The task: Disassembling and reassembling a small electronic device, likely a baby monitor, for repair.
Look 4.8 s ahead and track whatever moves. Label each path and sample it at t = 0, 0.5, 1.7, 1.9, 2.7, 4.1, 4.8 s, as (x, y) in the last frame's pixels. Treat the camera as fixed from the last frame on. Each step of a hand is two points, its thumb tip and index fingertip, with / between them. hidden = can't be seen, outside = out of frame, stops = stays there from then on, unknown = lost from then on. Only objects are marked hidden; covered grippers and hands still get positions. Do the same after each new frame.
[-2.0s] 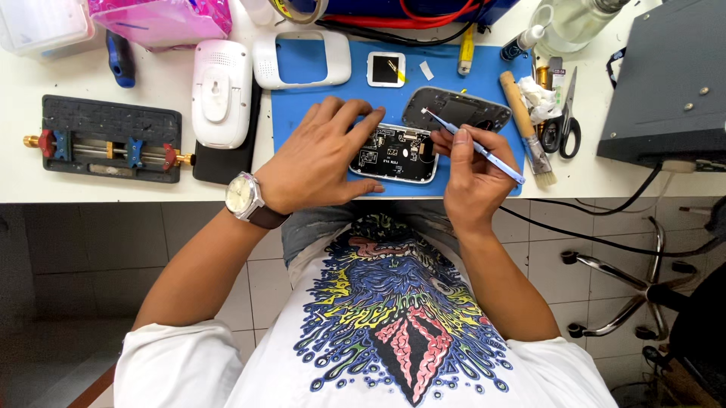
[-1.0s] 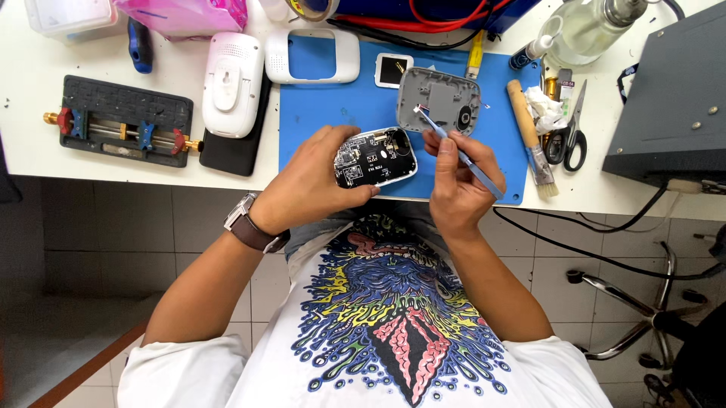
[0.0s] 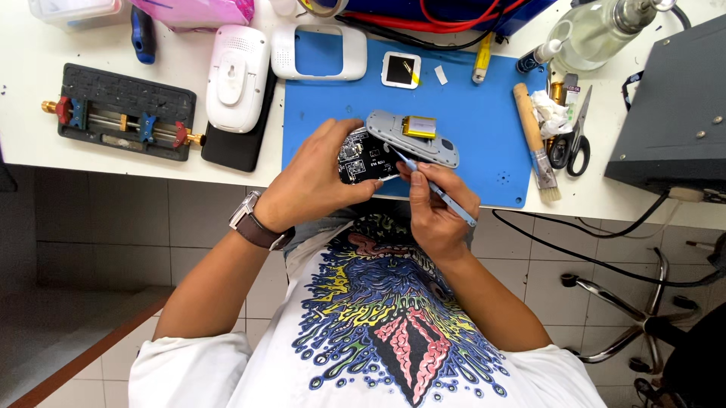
blue tweezers: (433, 187) (433, 189) (433, 186) (434, 186) (429, 189) (430, 191) (422, 201)
white housing with black circuit board: (372, 155) (382, 165) stops
left hand: (375, 186)/(364, 121) (389, 188)/(365, 128) (397, 186)/(373, 130) (398, 185)/(372, 130) (400, 184)/(375, 131) (401, 182)/(378, 131) (378, 173)/(375, 130)
right hand: (415, 174)/(417, 167) (414, 173)/(417, 167) (414, 171)/(415, 165) (414, 171)/(415, 163) (414, 173)/(413, 168) (420, 172)/(415, 172) (403, 181)/(403, 180)

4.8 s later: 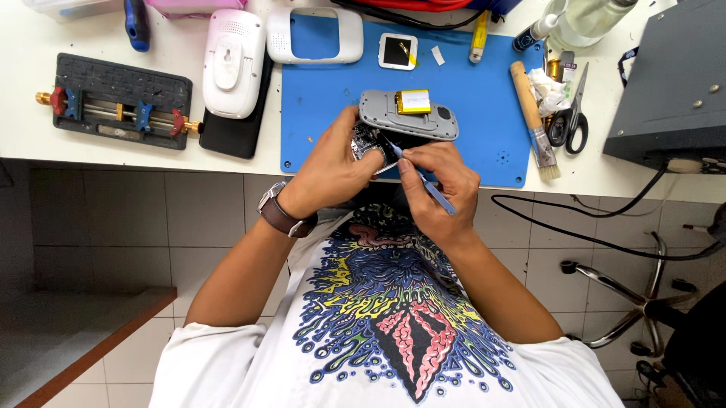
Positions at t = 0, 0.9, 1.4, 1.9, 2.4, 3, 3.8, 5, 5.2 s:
blue tweezers: (422, 178) (431, 170) (429, 171) (430, 170) (429, 170) (430, 172) (426, 176) (435, 164) (439, 163)
left hand: (376, 154)/(372, 113) (363, 136)/(372, 120) (363, 135)/(373, 119) (367, 133)/(378, 120) (367, 134)/(380, 120) (366, 135)/(380, 120) (373, 125)/(375, 119) (365, 128)/(375, 112) (367, 128)/(376, 113)
right hand: (402, 159)/(402, 157) (415, 148)/(411, 155) (414, 149)/(409, 155) (413, 149)/(409, 154) (413, 151)/(410, 154) (414, 152)/(410, 156) (410, 154)/(407, 156) (412, 142)/(413, 143) (414, 140)/(414, 142)

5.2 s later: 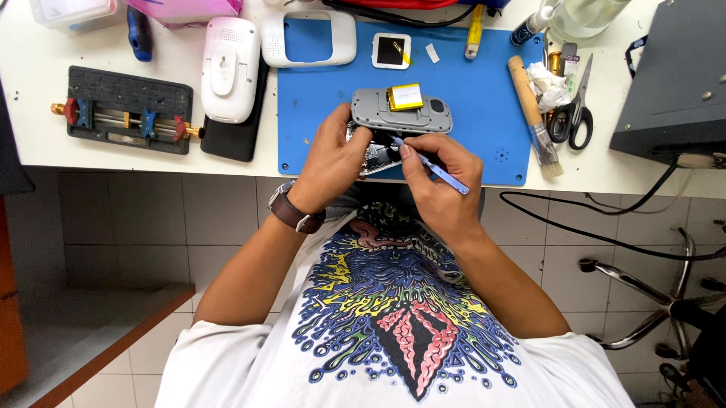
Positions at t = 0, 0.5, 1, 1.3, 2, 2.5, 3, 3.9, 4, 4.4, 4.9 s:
blue tweezers: (430, 164) (449, 146) (463, 95) (450, 90) (399, 122) (403, 123) (395, 133) (388, 139) (387, 143) stops
white housing with black circuit board: (382, 148) (385, 145) (390, 141) (378, 137) (369, 139) (369, 139) (366, 140) stops
gray cover with yellow battery: (402, 111) (403, 106) (404, 83) (388, 76) (375, 79) stops
left hand: (361, 130)/(372, 115) (369, 123)/(377, 109) (366, 126)/(374, 116) (365, 120)/(363, 103) (350, 109)/(352, 111) (336, 105)/(348, 111) stops
right hand: (404, 141)/(404, 144) (424, 128)/(423, 131) (441, 80)/(442, 85) (422, 80)/(421, 86) (370, 108)/(372, 119) (383, 111)/(379, 111) (373, 122)/(375, 119) (368, 130)/(368, 125) (368, 135)/(370, 128) stops

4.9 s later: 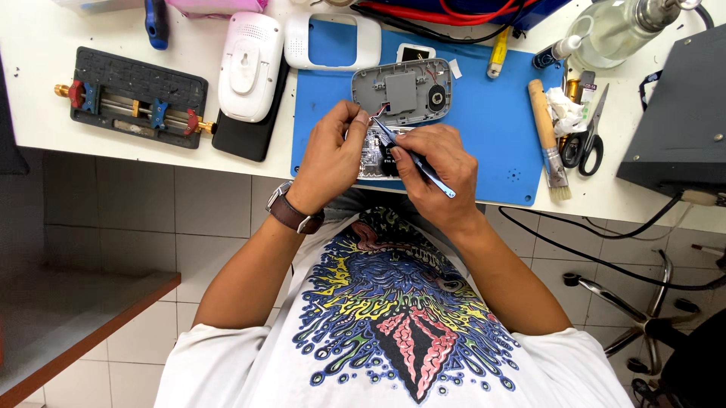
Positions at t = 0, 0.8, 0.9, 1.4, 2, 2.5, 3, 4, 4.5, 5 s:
blue tweezers: (414, 158) (423, 162) (429, 163) (419, 188) (422, 182) (417, 181) (424, 173) (439, 160) (424, 181) (418, 183)
white housing with black circuit board: (383, 151) (380, 148) (379, 149) (389, 134) (388, 141) (388, 143) (390, 136) (394, 141) (395, 139) (403, 140)
gray cover with yellow battery: (402, 92) (401, 88) (408, 94) (420, 113) (418, 116) (413, 117) (418, 108) (418, 105) (419, 106) (424, 107)
left hand: (357, 112)/(369, 123) (345, 119)/(362, 123) (345, 120)/(362, 125) (361, 101)/(375, 106) (378, 127)/(374, 110) (376, 123)/(373, 112) (380, 113)/(376, 107) (383, 111)/(388, 105) (381, 114)/(386, 104) (384, 121)/(388, 109)
right hand: (394, 148)/(396, 144) (401, 147)/(405, 145) (406, 150)/(410, 146) (396, 166)/(401, 162) (397, 158)/(400, 154) (395, 159)/(395, 158) (402, 153)/(404, 152) (412, 149)/(414, 144) (402, 160)/(404, 160) (402, 160)/(404, 158)

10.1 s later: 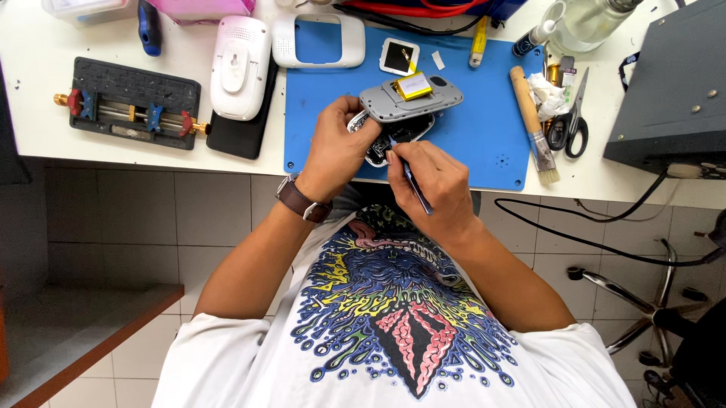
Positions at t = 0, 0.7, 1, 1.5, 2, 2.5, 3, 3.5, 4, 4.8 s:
blue tweezers: (408, 173) (436, 168) (483, 115) (455, 108) (466, 91) (465, 102) (465, 103) (464, 103) (469, 151) (461, 145)
white housing with black circuit board: (390, 133) (388, 136) (384, 140) (380, 137) (375, 137) (380, 131) stops
gray cover with yellow battery: (411, 97) (399, 102) (396, 103) (388, 95) (399, 91) (400, 92) (400, 93) (402, 95) stops
left hand: (382, 110)/(375, 106) (386, 104)/(378, 98) (381, 106)/(376, 99) (365, 117)/(373, 95) (364, 116)/(339, 73) (372, 101)/(358, 76) (425, 121)/(429, 125) (406, 117)/(412, 117) (403, 113)/(417, 115) (400, 117)/(415, 114)
right hand: (390, 153)/(390, 156) (420, 166)/(422, 157) (461, 104)/(465, 93) (438, 110)/(436, 108) (448, 84)/(445, 83) (445, 93)/(446, 90) (445, 95)/(446, 93) (446, 99)/(446, 92) (454, 146)/(453, 140) (450, 137)/(446, 134)

